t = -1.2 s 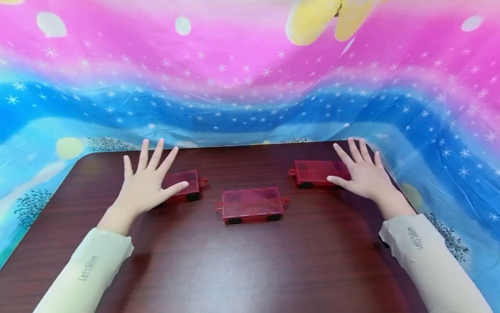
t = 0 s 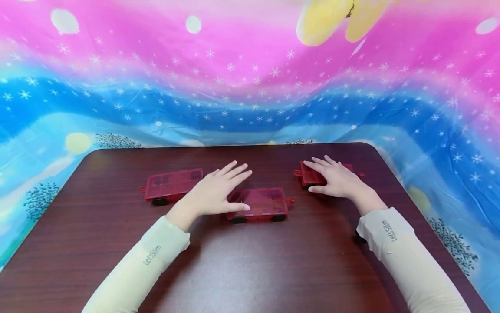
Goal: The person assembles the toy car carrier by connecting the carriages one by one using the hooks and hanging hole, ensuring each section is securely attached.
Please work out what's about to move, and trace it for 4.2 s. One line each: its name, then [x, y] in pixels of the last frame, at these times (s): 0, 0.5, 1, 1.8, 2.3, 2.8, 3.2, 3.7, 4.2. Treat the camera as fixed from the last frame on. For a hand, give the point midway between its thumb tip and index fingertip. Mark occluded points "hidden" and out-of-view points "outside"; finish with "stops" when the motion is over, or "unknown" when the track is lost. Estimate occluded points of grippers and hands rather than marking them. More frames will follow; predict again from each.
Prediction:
red translucent toy carriage: [327, 174] [327, 175] [328, 177] [336, 186] [335, 190] [332, 194] [331, 198] stops
left hand: [253, 189] [254, 203] stops
right hand: [309, 176] [310, 176] [311, 179] [318, 188] [317, 193] [315, 197] [312, 201] stops

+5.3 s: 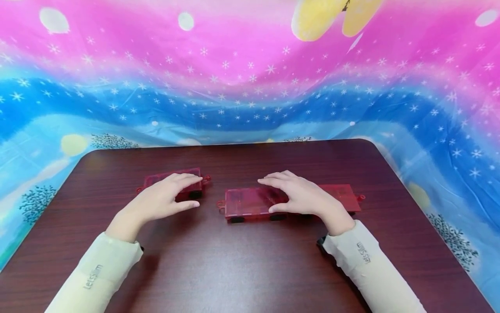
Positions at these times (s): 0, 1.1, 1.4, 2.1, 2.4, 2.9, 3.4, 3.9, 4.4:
red translucent toy carriage: [172, 186] [174, 185] [174, 185] [171, 189] [171, 191] [173, 196] [177, 202] [181, 206] [180, 207]
left hand: [201, 193] [190, 184] [189, 185] [187, 188] [187, 191] [189, 198] [194, 203] [198, 207] [198, 209]
right hand: [267, 198] [245, 208] stops

